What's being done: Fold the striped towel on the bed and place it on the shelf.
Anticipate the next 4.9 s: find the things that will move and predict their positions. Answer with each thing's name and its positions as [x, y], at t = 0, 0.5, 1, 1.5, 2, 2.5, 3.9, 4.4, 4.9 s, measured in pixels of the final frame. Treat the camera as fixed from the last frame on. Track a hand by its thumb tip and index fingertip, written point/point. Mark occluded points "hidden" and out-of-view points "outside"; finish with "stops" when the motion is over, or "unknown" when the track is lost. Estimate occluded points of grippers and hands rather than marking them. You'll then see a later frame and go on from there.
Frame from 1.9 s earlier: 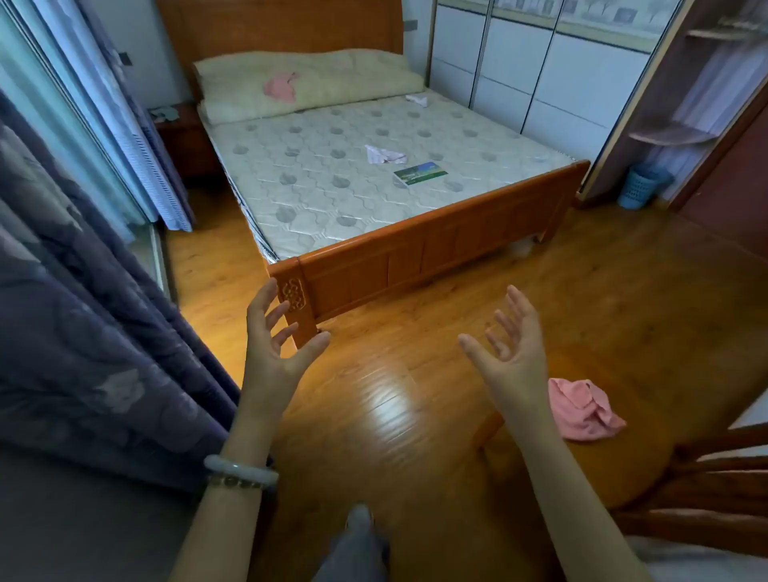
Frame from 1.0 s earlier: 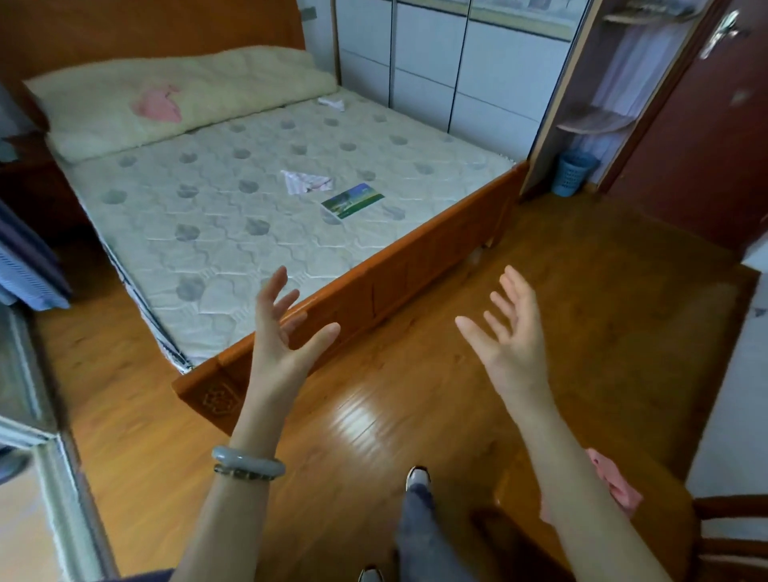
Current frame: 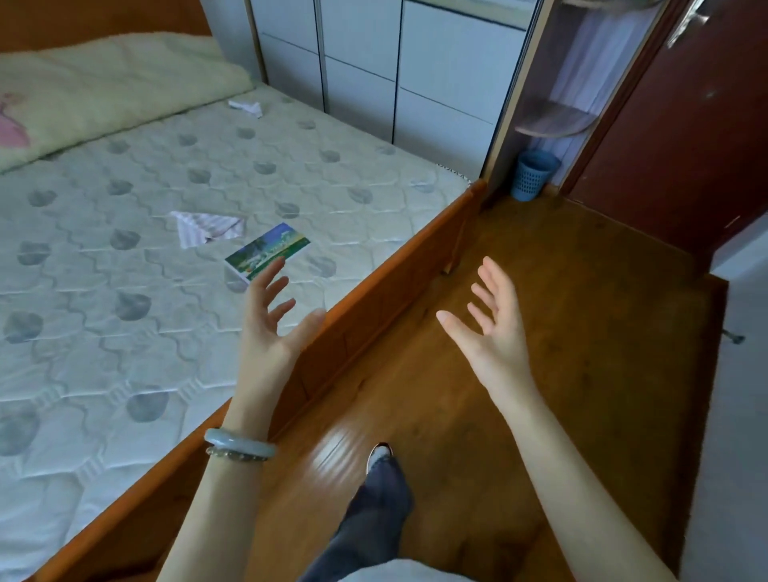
left hand: [325, 307]/[287, 258] [409, 175]/[386, 145] [438, 133]/[410, 117] [412, 116]/[377, 107] [342, 95]/[306, 87] [257, 89]/[220, 75] [217, 227]/[205, 220] [212, 238]/[208, 235] [181, 213]/[179, 210]
right hand: [437, 313]/[481, 259] [473, 191]/[512, 156] [492, 145]/[512, 116] [453, 119]/[452, 94] [379, 98]/[378, 74] [290, 86]/[290, 64] [230, 210]/[233, 209] [235, 229]/[235, 227] [232, 200]/[228, 202]

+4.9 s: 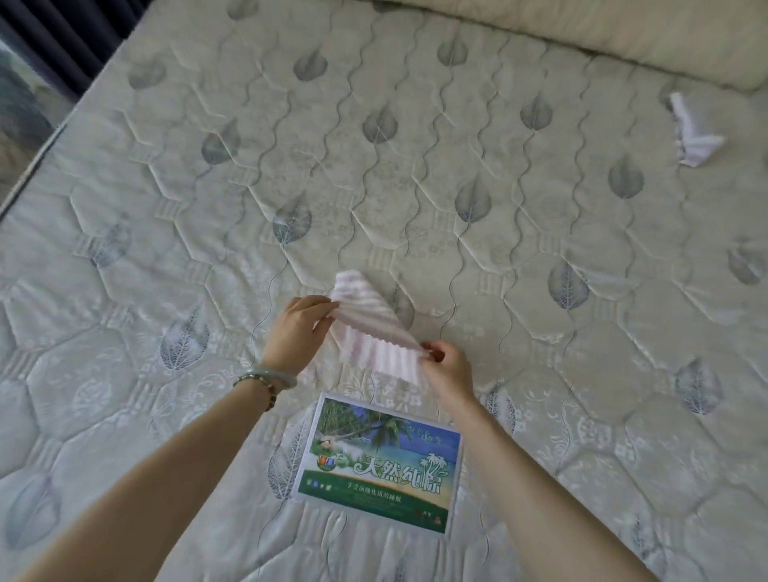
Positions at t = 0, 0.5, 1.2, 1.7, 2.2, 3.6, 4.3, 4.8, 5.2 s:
pink and white striped towel: [374, 326] [399, 326] [394, 487] [384, 545] [387, 523] [355, 524] [343, 513] [348, 510] [353, 515]
left hand: [328, 316]/[334, 304] [290, 283]/[310, 266] [312, 527]/[319, 521] outside [335, 493]/[327, 496] [408, 552]/[402, 525] [322, 505]/[310, 494] [345, 541]/[344, 496] [328, 514]/[315, 514]
right hand: [424, 361]/[420, 348] [503, 325]/[485, 313] [473, 558]/[453, 544] outside [448, 509]/[456, 513] [384, 525]/[392, 523] [353, 538]/[357, 492] [353, 541]/[358, 491] [383, 509]/[400, 503]

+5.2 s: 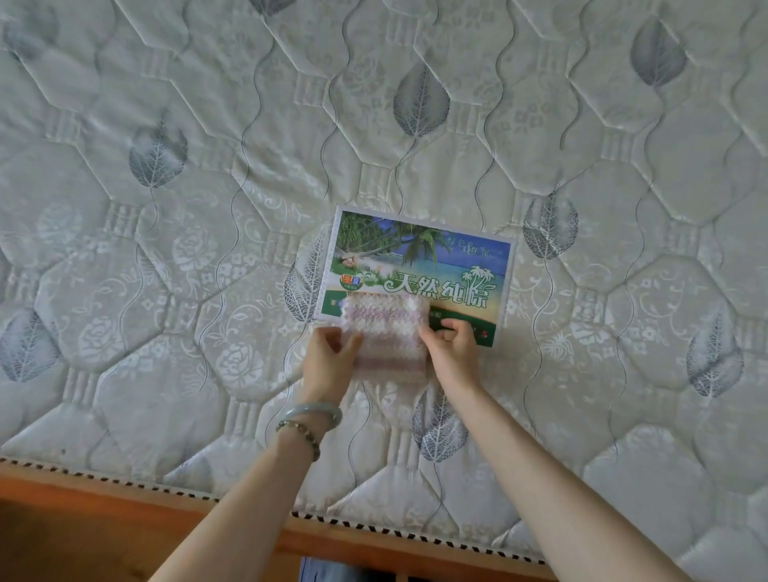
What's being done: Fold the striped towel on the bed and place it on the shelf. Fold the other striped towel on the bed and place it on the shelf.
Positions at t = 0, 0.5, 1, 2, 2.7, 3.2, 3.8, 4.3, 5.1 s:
pink and white striped towel: [386, 336] [413, 346] outside hidden hidden hidden hidden hidden hidden
left hand: [359, 332]/[344, 335] [396, 341]/[384, 333] outside unknown
right hand: [422, 325]/[439, 321] [449, 344]/[451, 339] outside unknown

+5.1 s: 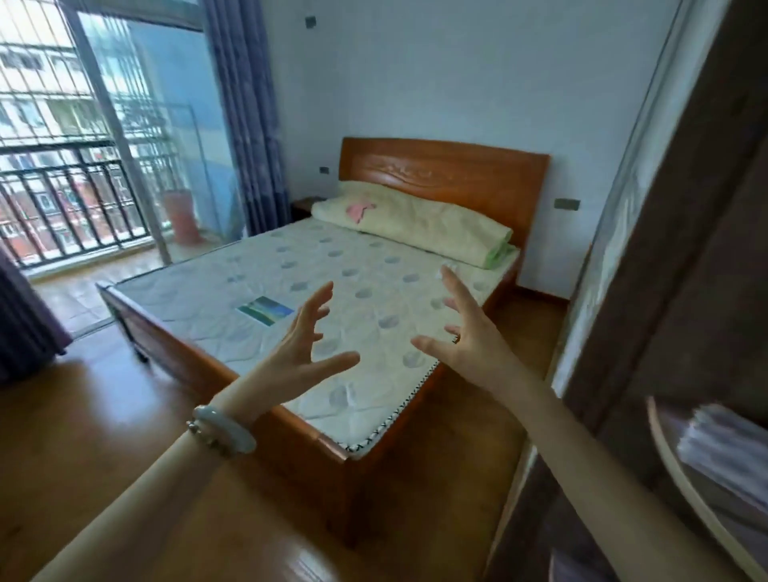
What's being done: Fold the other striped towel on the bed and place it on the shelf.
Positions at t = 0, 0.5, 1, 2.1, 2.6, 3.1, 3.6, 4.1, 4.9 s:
pink and white striped towel: [450, 270] [450, 270] [450, 270] [450, 270] [450, 270] [450, 270] [450, 270] [450, 271] [436, 260]
left hand: [361, 358]/[337, 282] [330, 318]/[312, 253] [404, 244]/[385, 204] [487, 199]/[474, 175] [509, 185]/[492, 170] [488, 192]/[472, 180] [464, 216]/[445, 211] [454, 262]/[445, 263] [438, 257]/[439, 257]
right hand: [408, 338]/[439, 262] [368, 311]/[403, 251] [433, 247]/[460, 212] [500, 197]/[517, 176] [516, 186]/[525, 171] [499, 193]/[502, 181] [472, 218]/[468, 212] [458, 257]/[453, 257] [445, 247]/[442, 246]

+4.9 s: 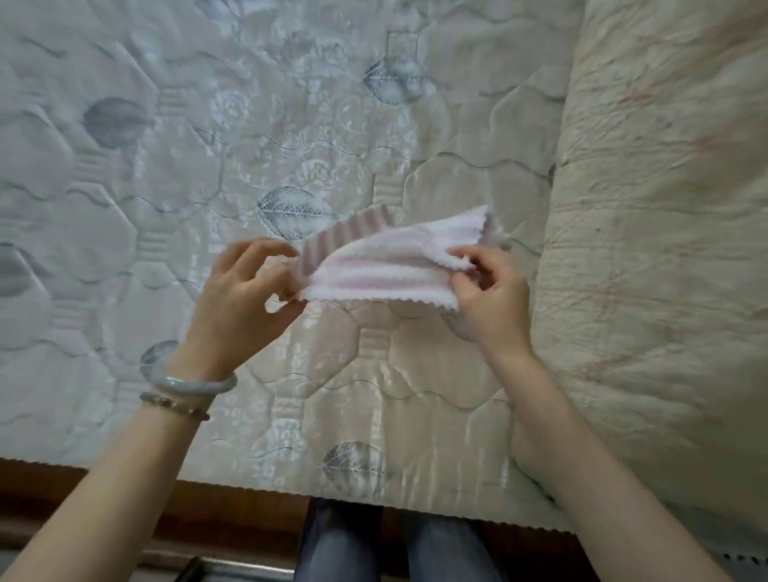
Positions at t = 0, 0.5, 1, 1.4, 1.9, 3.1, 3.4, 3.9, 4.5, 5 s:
pink and white striped towel: [386, 258] [382, 293] [382, 287] [385, 361] [394, 344] [396, 344] [393, 342] [377, 340] [351, 334] [359, 333]
left hand: [300, 285]/[281, 291] [304, 335]/[304, 317] [286, 331]/[287, 331] [283, 425]/[283, 422] [316, 307]/[314, 311] [407, 374]/[416, 340] [409, 380]/[416, 343] [382, 334]/[369, 312] [320, 314]/[309, 295] [348, 350]/[342, 309]
right hand: [456, 269]/[446, 254] [434, 333]/[434, 325] [428, 382]/[423, 375] [449, 419]/[440, 416] [471, 337]/[477, 338] [467, 332]/[472, 308] [462, 338]/[465, 333] [402, 308]/[401, 326] [366, 351]/[372, 315] [360, 353]/[368, 313]

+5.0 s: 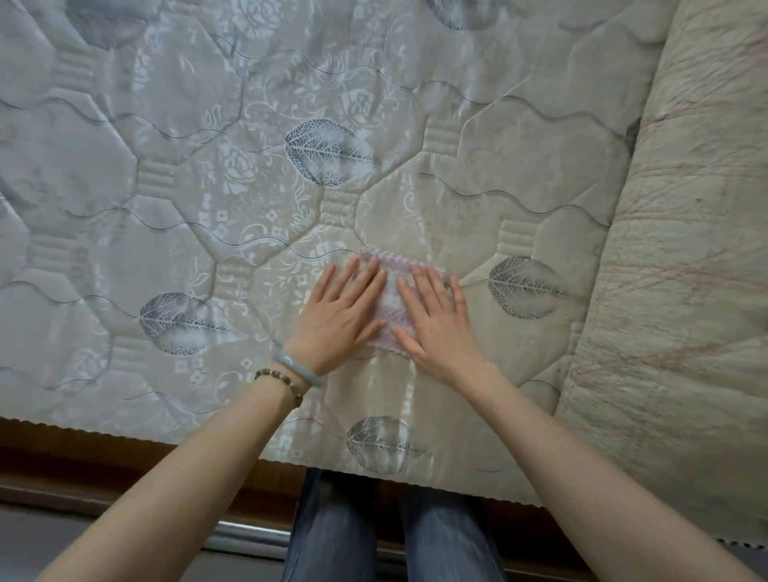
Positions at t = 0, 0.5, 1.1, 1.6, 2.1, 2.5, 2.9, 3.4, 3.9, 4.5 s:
pink and white striped towel: [391, 300] [391, 313] [109, 377] hidden hidden hidden hidden hidden hidden hidden
left hand: [385, 318]/[378, 271] [372, 295]/[366, 306] outside/[88, 393] unknown
right hand: [396, 322]/[405, 278] [405, 319]/[405, 309] [102, 367]/[183, 345] unknown

